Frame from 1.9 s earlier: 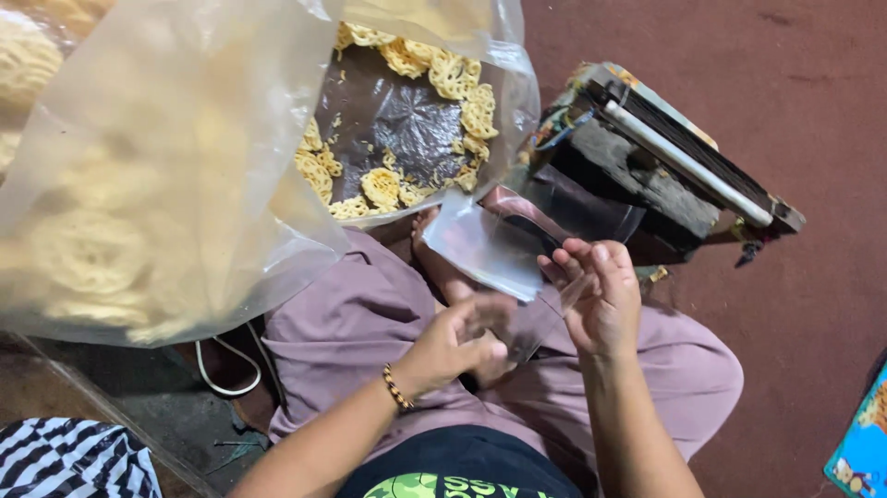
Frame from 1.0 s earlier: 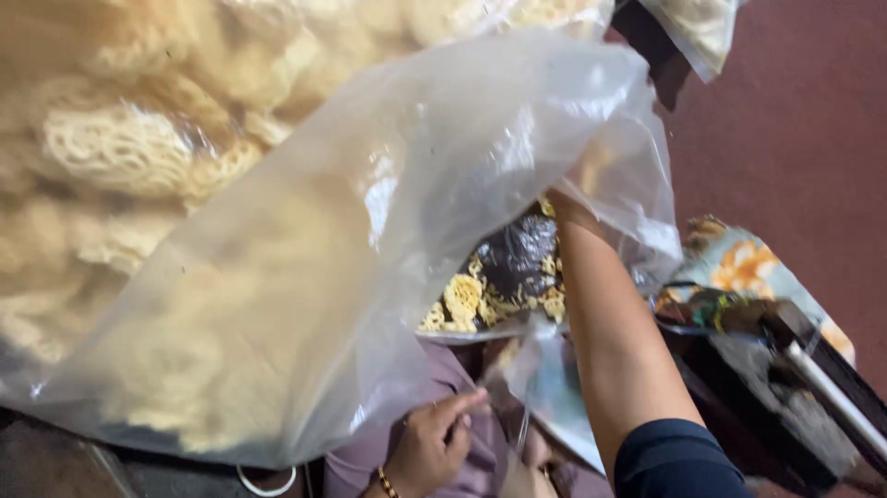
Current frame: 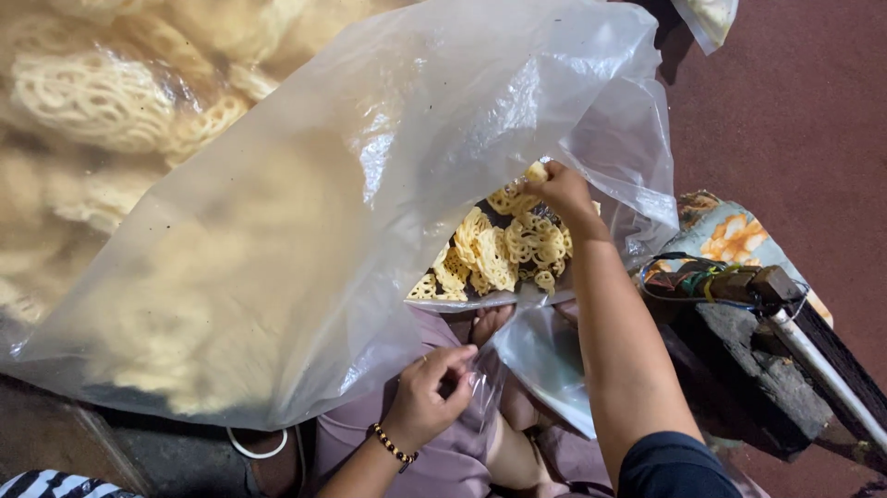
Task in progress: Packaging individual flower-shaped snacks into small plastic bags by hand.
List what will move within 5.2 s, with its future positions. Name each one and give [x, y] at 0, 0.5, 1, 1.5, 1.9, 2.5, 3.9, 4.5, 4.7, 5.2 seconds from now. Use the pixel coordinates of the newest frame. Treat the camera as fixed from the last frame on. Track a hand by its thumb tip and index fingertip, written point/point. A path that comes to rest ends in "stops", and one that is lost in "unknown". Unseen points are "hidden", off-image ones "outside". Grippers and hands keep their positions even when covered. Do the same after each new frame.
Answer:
small clear plastic bag: [482, 389] [485, 402] [495, 398] outside outside outside outside outside outside outside
bunch of yellow flower-shaped crackers: hidden [470, 267] [519, 276] outside outside outside outside outside outside outside
left hand: [466, 376]/[473, 352] [453, 368]/[462, 375] [450, 372]/[467, 380] [534, 467]/[567, 454] outside/[604, 489] outside outside outside outside outside
right hand: [519, 188]/[535, 181] [483, 271]/[491, 258] [532, 301]/[542, 277] outside outside outside outside outside outside outside

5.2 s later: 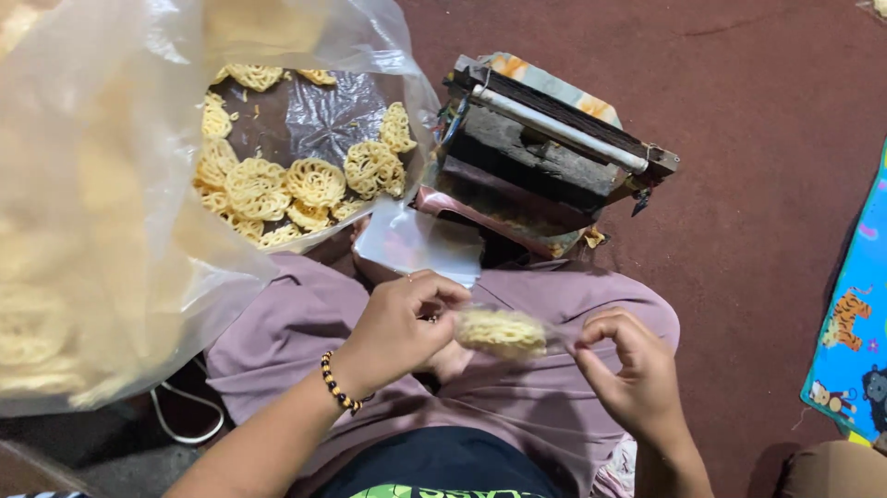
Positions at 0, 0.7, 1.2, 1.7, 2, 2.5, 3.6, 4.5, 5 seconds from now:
small clear plastic bag: [509, 333] [537, 280] [545, 265] [527, 216] [532, 208] [531, 212] [466, 377] hidden hidden
bunch of yellow flower-shaped crackers: [500, 333] [532, 279] [540, 263] [523, 219] [527, 216] [527, 219] [463, 386] hidden hidden
small clear plastic bag: hidden hidden hidden hidden hidden hidden [400, 256] [422, 245] [408, 260]
left hand: [446, 313]/[465, 303] [496, 265]/[507, 222] [493, 248]/[502, 243] [503, 135]/[506, 138] [501, 134]/[503, 138] [504, 144]/[508, 145] [447, 405]/[444, 343] [405, 263]/[416, 260] [390, 274]/[393, 231]
right hand: [573, 345]/[579, 344] [598, 300]/[594, 297] [604, 278]/[602, 275] [603, 186]/[599, 187] [607, 181]/[604, 180] [612, 193]/[608, 187] [474, 416]/[478, 342] [462, 288]/[455, 279] [462, 265]/[455, 267]

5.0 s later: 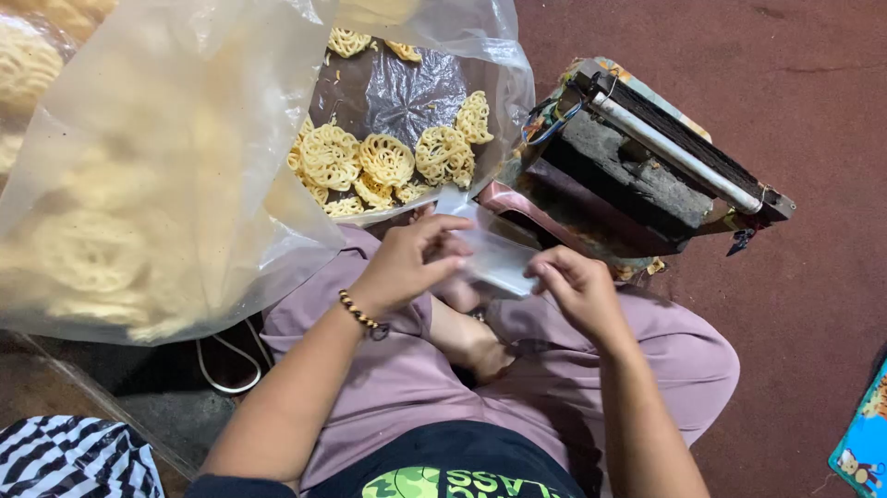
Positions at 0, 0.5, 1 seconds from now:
small clear plastic bag: [488, 257] [495, 276] [448, 291]
left hand: [465, 268]/[476, 225] [406, 250]/[417, 194] [437, 299]/[417, 217]
right hand: [533, 270]/[524, 270] [554, 303]/[546, 294] [480, 253]/[478, 254]

